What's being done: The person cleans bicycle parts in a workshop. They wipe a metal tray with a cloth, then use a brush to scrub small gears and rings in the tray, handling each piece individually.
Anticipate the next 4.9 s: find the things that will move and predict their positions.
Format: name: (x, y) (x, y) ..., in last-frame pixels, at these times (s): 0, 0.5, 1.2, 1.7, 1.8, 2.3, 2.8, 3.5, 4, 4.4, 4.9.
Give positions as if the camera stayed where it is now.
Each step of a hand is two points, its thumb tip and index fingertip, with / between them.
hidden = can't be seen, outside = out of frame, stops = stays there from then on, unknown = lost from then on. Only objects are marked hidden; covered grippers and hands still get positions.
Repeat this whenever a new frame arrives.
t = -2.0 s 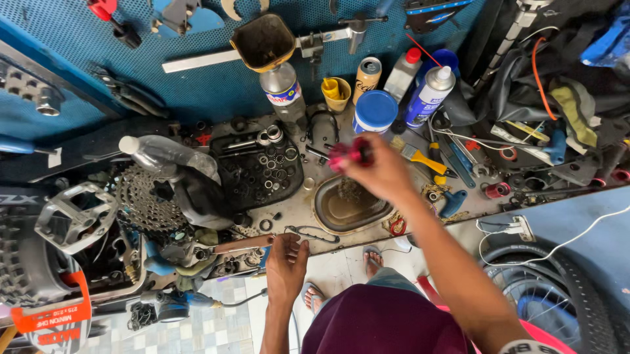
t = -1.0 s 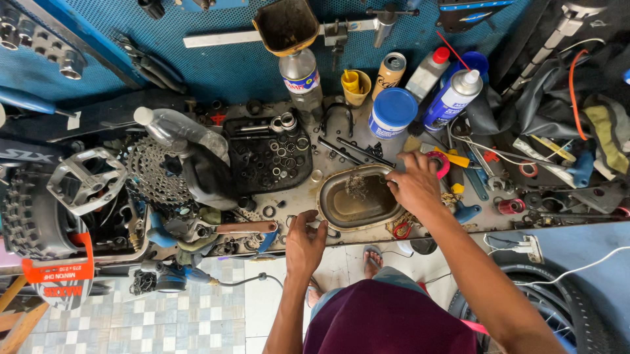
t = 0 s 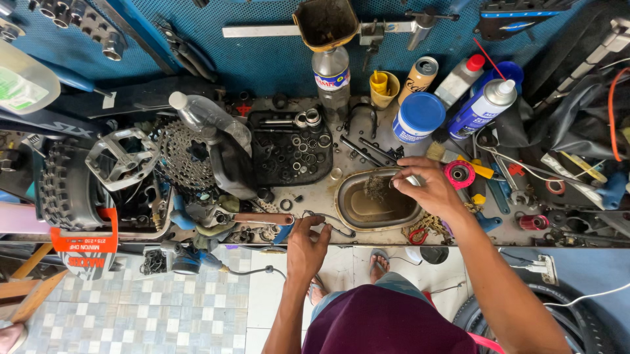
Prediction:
olive green cloth: (211, 233) (211, 233) (211, 233) (211, 233) (211, 233) (211, 233) (194, 234) (164, 236) (131, 258) (278, 206) (454, 176)
brown-handled adjustable wrench: (254, 218) (254, 218) (254, 218) (254, 218) (254, 218) (254, 218) (244, 207) (231, 204) (228, 213) (235, 216) (247, 219)
left hand: (329, 227)/(322, 219) (322, 234)/(314, 227) (319, 241)/(311, 235) (327, 239)/(331, 226) (322, 239)/(325, 226) (242, 240)/(229, 232) (212, 226)/(207, 224) (133, 264)/(128, 261) (62, 298)/(60, 272) (256, 209)/(256, 195) (346, 201)/(332, 191)
right hand: (397, 186)/(397, 181) (394, 185)/(396, 179) (326, 189)/(328, 184) (331, 187)/(328, 178) (342, 183)/(338, 169) (390, 172)/(393, 154) (266, 214)/(253, 191) (247, 212)/(235, 198) (227, 228)/(217, 204) (301, 204)/(280, 190) (455, 178)/(462, 165)

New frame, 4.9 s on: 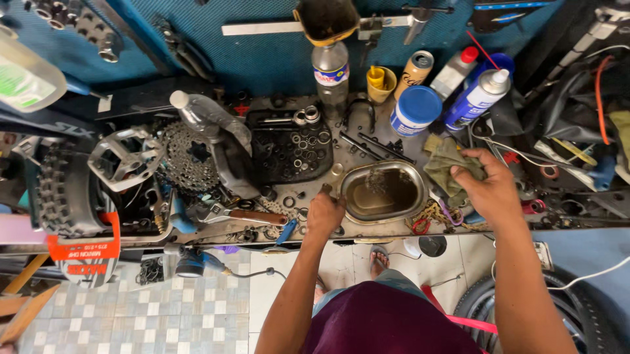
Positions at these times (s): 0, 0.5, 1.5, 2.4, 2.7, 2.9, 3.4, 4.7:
oval metal tray: (383, 192) (369, 189) (364, 173) (353, 177) (352, 176) (353, 174) (364, 179) (360, 187)
olive green cloth: (450, 167) (396, 196) (343, 181) (374, 155) (369, 176) (351, 184) (357, 164) (345, 161)
left hand: (344, 196)/(330, 187) (334, 189)/(325, 182) (321, 172)/(322, 158) (322, 171)/(320, 153) (321, 169)/(319, 152) (321, 171)/(320, 154) (323, 179)/(323, 163) (323, 171)/(325, 158)
right hand: (452, 168)/(458, 155) (399, 211)/(398, 180) (342, 205)/(333, 190) (381, 176)/(370, 159) (366, 207)/(370, 184) (347, 206)/(350, 183) (346, 171)/(357, 158) (346, 175)/(349, 152)

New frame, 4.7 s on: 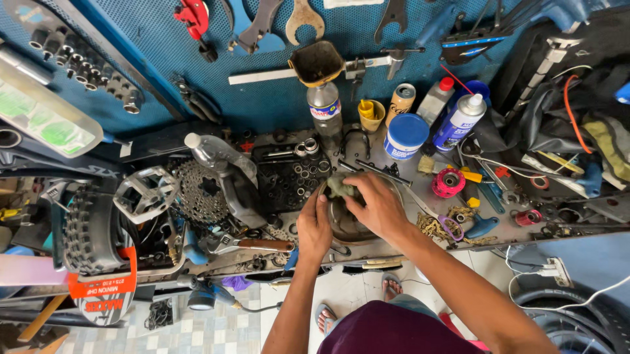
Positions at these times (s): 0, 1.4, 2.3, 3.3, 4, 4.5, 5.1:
oval metal tray: (356, 207) (350, 197) (337, 181) (332, 184) (360, 197) (363, 216) (366, 218)
olive green cloth: (342, 186) (350, 162) (374, 161) (344, 160) (406, 162) (590, 175) (509, 181)
left hand: (322, 196)/(323, 185) (334, 180)/(325, 174) (299, 190)/(296, 180) (299, 185)/(296, 172) (324, 184)/(325, 181) (339, 196)/(332, 195) (335, 211)/(336, 196)
right hand: (344, 198)/(344, 177) (352, 179)/(353, 161) (367, 170)/(384, 157) (360, 173)/(346, 160) (413, 173)/(406, 160) (577, 194)/(587, 175) (512, 194)/(517, 176)

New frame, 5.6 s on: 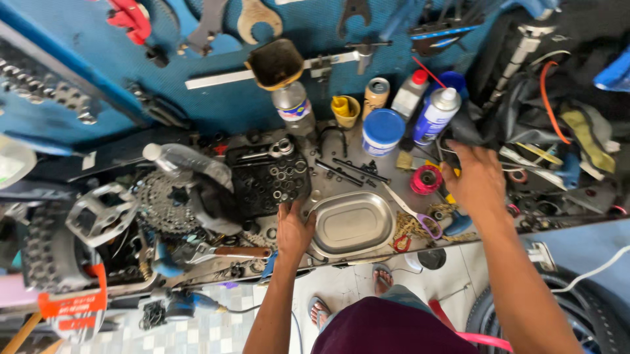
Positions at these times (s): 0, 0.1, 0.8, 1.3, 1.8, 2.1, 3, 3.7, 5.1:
black plastic bottle: (214, 205) (214, 205) (195, 201) (197, 193) (288, 227) (298, 230) (297, 237) (281, 245) (276, 242)
small black bottle cap: hidden hidden (172, 177) (188, 159) (309, 208) (318, 210) (340, 202) (368, 198) (373, 201)
left hand: (312, 212)/(302, 198) (310, 212)/(301, 205) (200, 208)/(180, 212) (189, 202)/(168, 200) (291, 236)/(271, 229) (302, 236)/(282, 230) (307, 237)/(291, 225) (316, 234)/(304, 211) (317, 231)/(309, 212)
right hand: (443, 165)/(451, 144) (419, 163)/(425, 151) (294, 197)/(303, 191) (299, 186)/(298, 171) (309, 210)/(317, 202) (314, 216)/(322, 208) (343, 214)/(334, 199) (365, 210)/(361, 192) (370, 212)/(367, 196)

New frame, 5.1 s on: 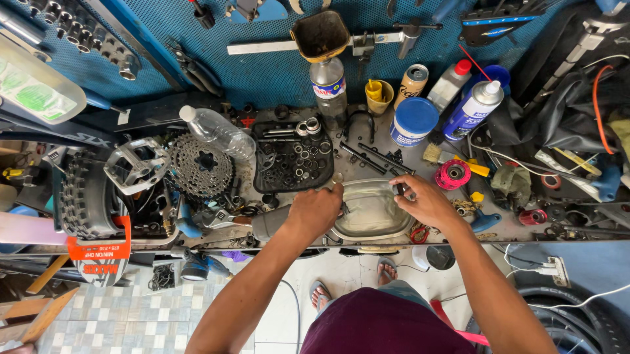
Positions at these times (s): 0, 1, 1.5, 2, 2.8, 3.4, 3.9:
black plastic bottle: (295, 217) (302, 212) (320, 205) (271, 196) (217, 162) (227, 166) (227, 167)
small black bottle cap: (399, 189) (386, 185) (349, 194) (290, 167) (198, 126) (207, 138) (211, 141)
left hand: (339, 211)/(333, 191) (338, 205)/(330, 186) (320, 218)/(303, 203) (265, 206)/(246, 195) (201, 162)/(189, 164) (221, 167)/(201, 171) (228, 167)/(192, 164)
right hand: (394, 199)/(393, 183) (385, 199)/(381, 174) (346, 207)/(338, 188) (325, 204)/(346, 194) (358, 193)/(365, 185) (377, 198)/(383, 190) (414, 174)/(414, 153)

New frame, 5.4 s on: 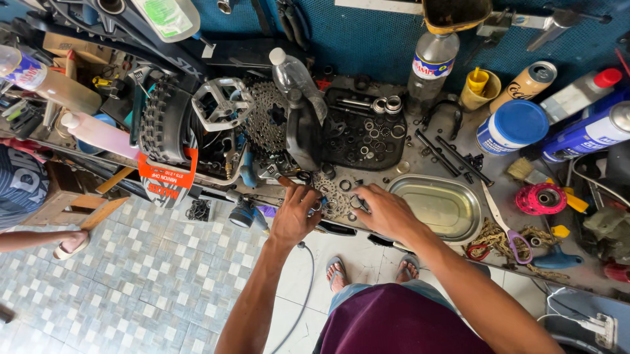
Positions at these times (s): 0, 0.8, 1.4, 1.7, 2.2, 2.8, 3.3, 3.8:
small silver sprockets: (332, 198) (332, 198) (333, 195) (353, 185) (434, 198) (435, 211) (429, 216) (454, 218)
brown-handled adjustable wrench: (283, 181) (280, 181) (284, 181) (286, 181) (295, 189) stops
left hand: (318, 212)/(319, 196) (311, 216)/(312, 196) (323, 211)/(320, 198) (325, 212)/(320, 199) (339, 202)/(343, 189) (372, 208)/(370, 196) (405, 220)/(408, 205) (440, 230)/(455, 206)
right hand: (356, 214)/(355, 193) (332, 206)/(331, 186) (338, 207)/(339, 187) (353, 191)/(358, 182) (435, 204)/(446, 192) (435, 215)/(446, 193) (435, 212)/(438, 192) (482, 225)/(483, 210)

